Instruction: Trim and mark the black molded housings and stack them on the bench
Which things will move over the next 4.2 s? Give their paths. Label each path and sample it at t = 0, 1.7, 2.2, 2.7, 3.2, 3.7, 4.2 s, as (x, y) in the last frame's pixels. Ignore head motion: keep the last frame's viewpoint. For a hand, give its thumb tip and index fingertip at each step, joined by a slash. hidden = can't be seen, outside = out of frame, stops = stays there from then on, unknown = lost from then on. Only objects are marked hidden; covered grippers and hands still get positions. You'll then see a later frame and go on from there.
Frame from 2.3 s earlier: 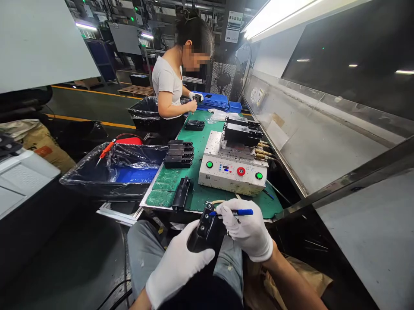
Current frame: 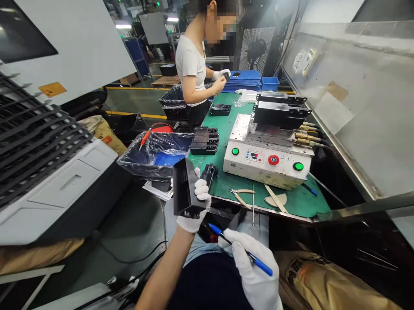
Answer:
blue marker pen: (241, 250) (259, 195) (256, 190) (275, 200) (271, 227) (262, 230) (222, 232)
black molded housing: (187, 188) hidden hidden (192, 205) (200, 152) stops
black molded housing: (208, 177) (208, 177) (208, 177) (208, 177) (208, 177) (212, 176) (201, 183)
right hand: (234, 243)/(227, 233) (247, 190)/(243, 192) (244, 186)/(238, 187) (265, 194)/(260, 194) (262, 222)/(256, 221) (253, 223)/(247, 217) (217, 227)/(211, 215)

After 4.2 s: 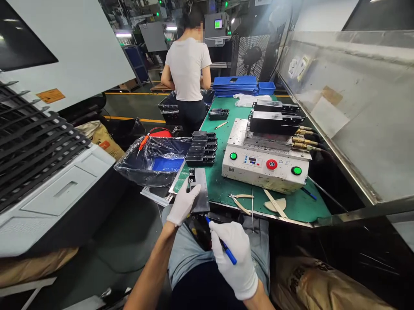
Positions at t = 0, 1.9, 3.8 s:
blue marker pen: (221, 241) (203, 256) (275, 193)
right hand: (216, 236)/(210, 224) (195, 250)/(184, 241) (261, 183)/(249, 189)

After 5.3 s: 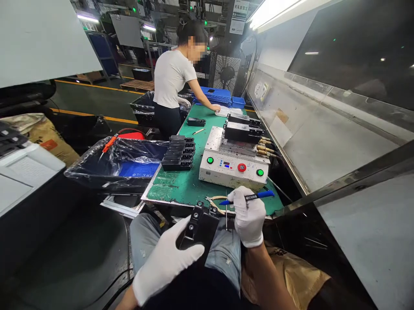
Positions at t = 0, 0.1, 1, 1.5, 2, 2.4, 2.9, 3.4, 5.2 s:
blue marker pen: (247, 198) (243, 197) (223, 207) (213, 212) (217, 211) (219, 259) (259, 219) (283, 179) hidden
black molded housing: (199, 241) (201, 240) (198, 233) (194, 240) (192, 240) (182, 214) (175, 172) (178, 168) hidden
left hand: (200, 244)/(202, 219) (201, 245)/(203, 219) (204, 236)/(205, 214) (202, 227)/(203, 209) (198, 221)/(202, 208) (183, 198)/(186, 192) (178, 176)/(181, 169) (180, 172)/(179, 163) (175, 165)/(178, 155)
right hand: (234, 189)/(228, 201) (231, 189)/(224, 201) (208, 200)/(206, 210) (202, 208)/(200, 216) (205, 206)/(201, 213) (205, 249)/(195, 247) (249, 213)/(242, 210) (279, 179)/(276, 178) (238, 136)/(237, 124)

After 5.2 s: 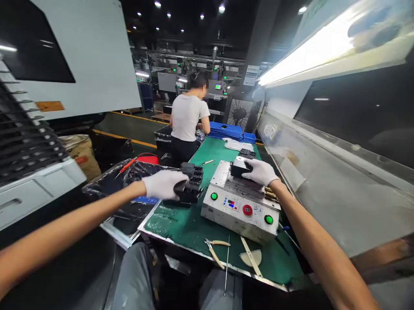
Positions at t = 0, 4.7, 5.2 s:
black molded housing: hidden outside (225, 309)
left hand: (177, 199)/(182, 188) outside (232, 289)/outside
right hand: (243, 176)/(243, 163) outside outside

